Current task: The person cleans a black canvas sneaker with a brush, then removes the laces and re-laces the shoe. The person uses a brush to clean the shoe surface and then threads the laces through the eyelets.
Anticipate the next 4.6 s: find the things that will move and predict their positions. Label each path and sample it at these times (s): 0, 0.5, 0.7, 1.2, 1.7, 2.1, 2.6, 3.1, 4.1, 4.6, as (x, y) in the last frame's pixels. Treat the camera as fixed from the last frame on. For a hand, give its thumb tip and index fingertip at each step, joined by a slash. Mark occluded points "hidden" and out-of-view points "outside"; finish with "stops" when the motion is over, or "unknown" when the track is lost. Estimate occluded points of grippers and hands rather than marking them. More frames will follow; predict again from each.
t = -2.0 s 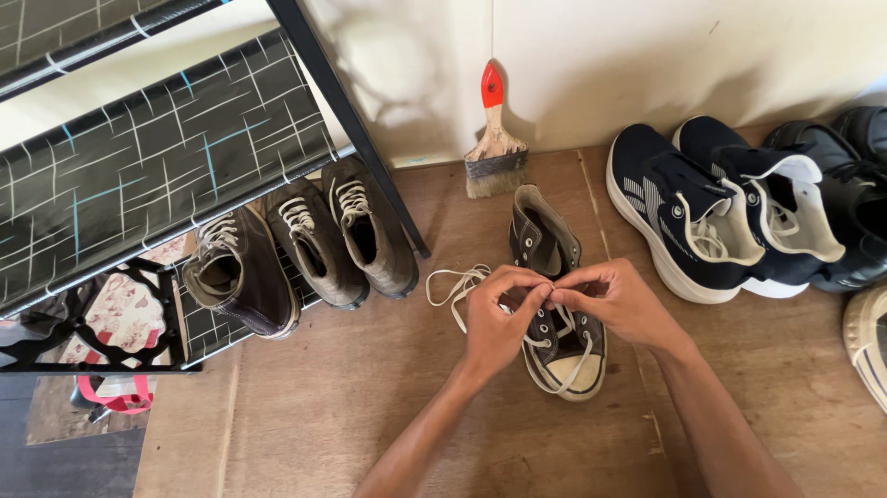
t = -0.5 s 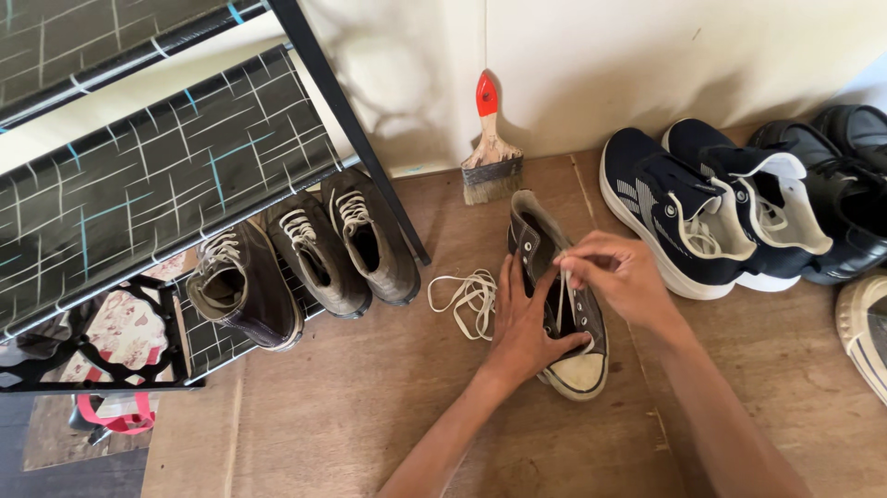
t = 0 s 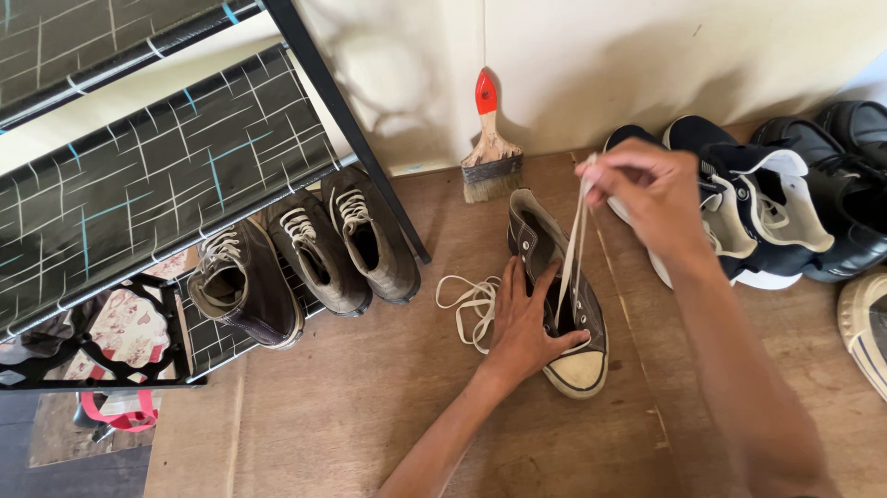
white shoelace: (575, 242) (636, 194) (624, 198) (567, 235) (592, 239) (585, 230) (555, 263) (556, 268) (575, 256) (578, 224)
left hand: (587, 340)/(554, 259) (587, 338)/(553, 259) (587, 337)/(552, 257) (574, 265)/(553, 229) (602, 260)/(612, 267) (605, 276)/(617, 285) (555, 231)/(574, 235) (549, 221)/(568, 226) (574, 254)/(559, 226) (584, 262)/(578, 256)
right hand: (592, 171)/(585, 169) (740, 14)/(736, 28) (707, 53)/(699, 61) (581, 227)/(572, 218) (587, 192)/(578, 184) (571, 159)/(564, 154) (580, 266)/(565, 253) (565, 292)/(556, 296) (581, 241)/(573, 243) (593, 153)/(585, 153)

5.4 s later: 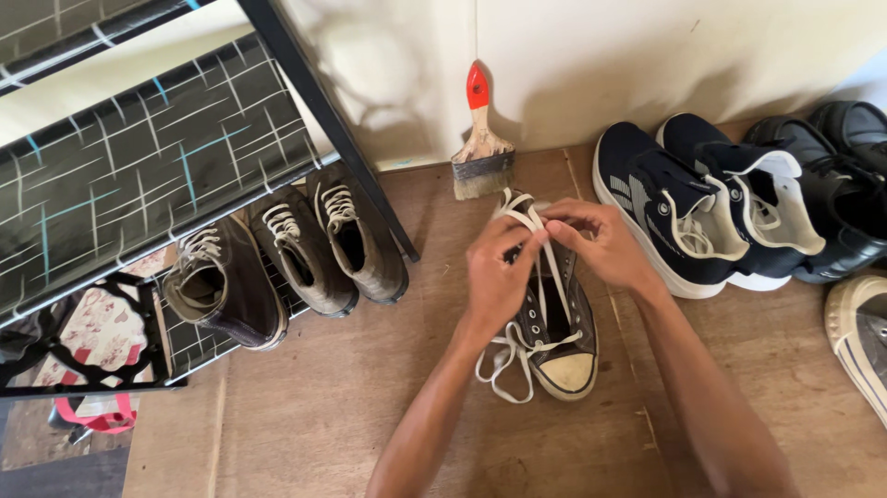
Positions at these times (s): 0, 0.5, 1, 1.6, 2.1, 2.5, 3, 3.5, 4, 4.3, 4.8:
white shoelace: (546, 256) (538, 240) (536, 239) (553, 241) (555, 229) (544, 251) (533, 240) (527, 252) stops
left hand: (542, 235)/(539, 228) (525, 170)/(530, 166) (516, 167)/(523, 167) (557, 257)/(540, 241) (569, 256)/(560, 264) (541, 224)/(546, 222) (508, 174)/(517, 175) (568, 329)/(553, 312) (552, 341)/(556, 334) (566, 359)/(557, 350) (552, 341)/(553, 337)
right hand: (551, 229)/(539, 217) (545, 284)/(534, 280) (548, 276)/(541, 274) (557, 232)/(550, 226) (553, 192)/(547, 185) (545, 274)/(528, 263) (540, 275)/(533, 283) stops

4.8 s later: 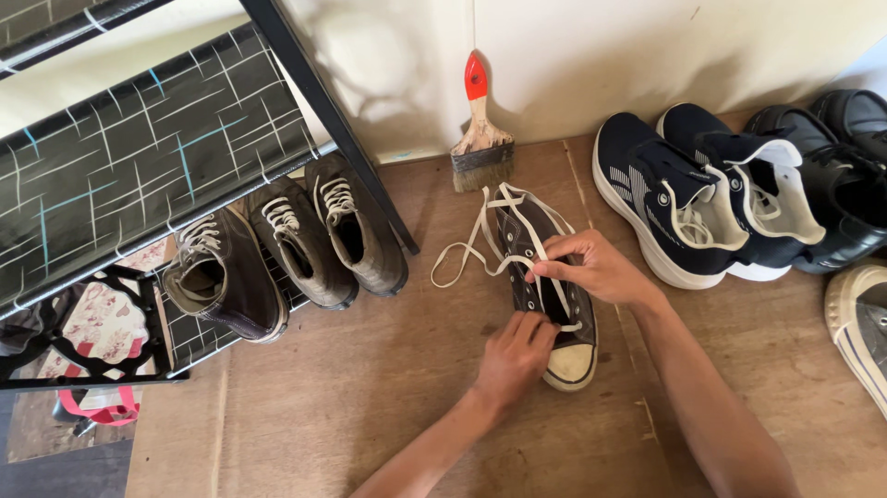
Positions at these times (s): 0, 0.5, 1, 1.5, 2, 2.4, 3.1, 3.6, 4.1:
left hand: (551, 334)/(552, 330) (548, 347)/(545, 334) (538, 344)/(540, 337) (545, 336)/(534, 334) (545, 345)/(556, 331) (545, 348)/(550, 337) (540, 344)/(536, 335) (535, 345)/(540, 334) (524, 354)/(540, 346)

